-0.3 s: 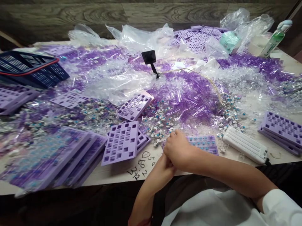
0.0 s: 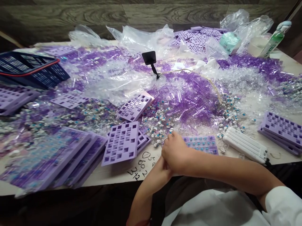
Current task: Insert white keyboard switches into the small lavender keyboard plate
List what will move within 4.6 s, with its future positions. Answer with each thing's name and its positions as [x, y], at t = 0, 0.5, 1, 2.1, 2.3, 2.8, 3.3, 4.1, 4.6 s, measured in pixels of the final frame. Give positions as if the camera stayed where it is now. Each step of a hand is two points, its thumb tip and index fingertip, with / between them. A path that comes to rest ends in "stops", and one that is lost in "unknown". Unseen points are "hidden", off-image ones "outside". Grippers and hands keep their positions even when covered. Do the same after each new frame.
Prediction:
small lavender keyboard plate with switches: [201, 147] [201, 147] [201, 147] [201, 147] [201, 147] [202, 153] [201, 151] stops
left hand: [180, 164]/[177, 145] [178, 163]/[175, 152] [180, 165]/[175, 152] [185, 163]/[179, 159] [187, 165]/[184, 154] [195, 172]/[194, 155] [203, 170]/[197, 150] [179, 165]/[190, 165] [176, 169]/[189, 163]
right hand: [173, 162]/[169, 153] [179, 163]/[175, 159] [182, 161]/[178, 161] [183, 162]/[181, 154] [187, 166]/[183, 145] [197, 173]/[196, 147] [198, 170]/[197, 145] [203, 161]/[204, 156] [201, 156]/[204, 155]

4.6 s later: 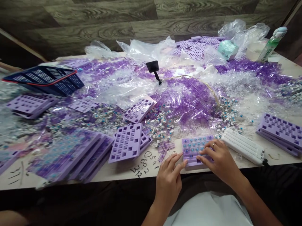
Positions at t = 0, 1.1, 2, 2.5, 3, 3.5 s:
white switch with blue stem: hidden [170, 135] [200, 160] stops
left hand: [175, 168]/[187, 162] [172, 139]/[170, 134] [190, 158]/[193, 152] [192, 160]/[197, 155] [187, 158]/[192, 153] [187, 158]/[192, 153]
right hand: [199, 155]/[201, 155] [203, 153]/[201, 154] [203, 161]/[201, 159] stops

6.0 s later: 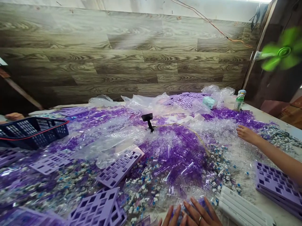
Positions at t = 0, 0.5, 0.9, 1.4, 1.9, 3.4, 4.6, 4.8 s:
small lavender keyboard plate with switches: [190, 220] [190, 220] [194, 225] outside outside outside outside outside
right hand: [234, 128]/[228, 130] outside/[182, 216] outside/[184, 214] [204, 205]/[200, 198] [196, 187]/[194, 187] [196, 181]/[195, 181] [196, 158]/[191, 157] [198, 163]/[195, 161]

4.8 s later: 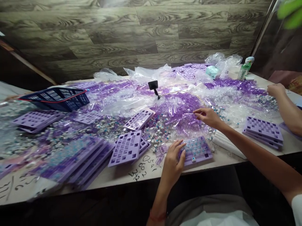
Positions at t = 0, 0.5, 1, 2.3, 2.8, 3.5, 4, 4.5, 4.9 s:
long translucent purple keycap: [192, 114] [201, 143] [200, 150] [194, 155] [195, 158] [191, 156] [194, 153] [195, 152] [196, 152]
left hand: [184, 151]/[187, 144] [190, 153]/[191, 143] [193, 154]/[194, 150] unknown
right hand: [195, 115]/[192, 114] [204, 149]/[202, 141] [204, 152]/[202, 150] [202, 159]/[197, 156] [204, 160]/[197, 158] [198, 159]/[195, 157] [202, 154]/[200, 152] [203, 152]/[202, 150] [204, 152]/[203, 150]

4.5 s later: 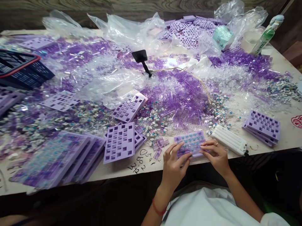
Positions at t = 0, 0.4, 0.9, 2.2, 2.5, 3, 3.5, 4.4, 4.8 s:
long translucent purple keycap: [193, 149] [194, 150] [195, 152] [190, 154] stops
left hand: [188, 157]/[191, 155] [188, 157]/[192, 155] [189, 157]/[191, 155] [184, 159]/[186, 155] [184, 159]/[187, 156] [184, 158]/[187, 156] [185, 159]/[187, 156] [181, 166]/[190, 156] [183, 169]/[190, 158]
right hand: [201, 151]/[200, 150] [202, 151]/[202, 150] [203, 152]/[203, 150] [198, 155]/[194, 157] [198, 155]/[195, 158] [196, 155]/[195, 158] [195, 160]/[193, 156] [195, 160]/[191, 155] [196, 159]/[190, 155]

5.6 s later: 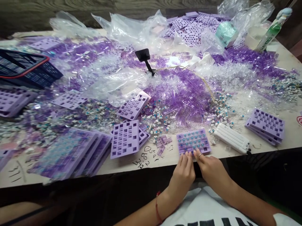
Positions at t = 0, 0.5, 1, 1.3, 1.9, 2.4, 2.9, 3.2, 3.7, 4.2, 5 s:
white switch with blue stem: hidden hidden hidden hidden hidden [158, 125] [179, 134] [192, 144] [198, 147] [201, 149] [205, 149]
left hand: [189, 167]/[197, 153] [185, 151]/[186, 144] [186, 149]/[187, 142] [186, 149]/[187, 142] [188, 149]/[189, 142] [159, 132]/[161, 125] [177, 139]/[177, 134] [192, 148]/[190, 142] [197, 151]/[199, 145] [199, 153]/[202, 145] [195, 148]/[198, 143]
right hand: [203, 163]/[193, 153] [199, 149]/[199, 147] [196, 139]/[197, 138] [197, 127]/[196, 125] [194, 125]/[193, 122] [198, 131]/[194, 127] [197, 142]/[192, 139] [195, 146]/[192, 141] [200, 149]/[198, 147] [204, 150]/[201, 149] [208, 148]/[206, 148]

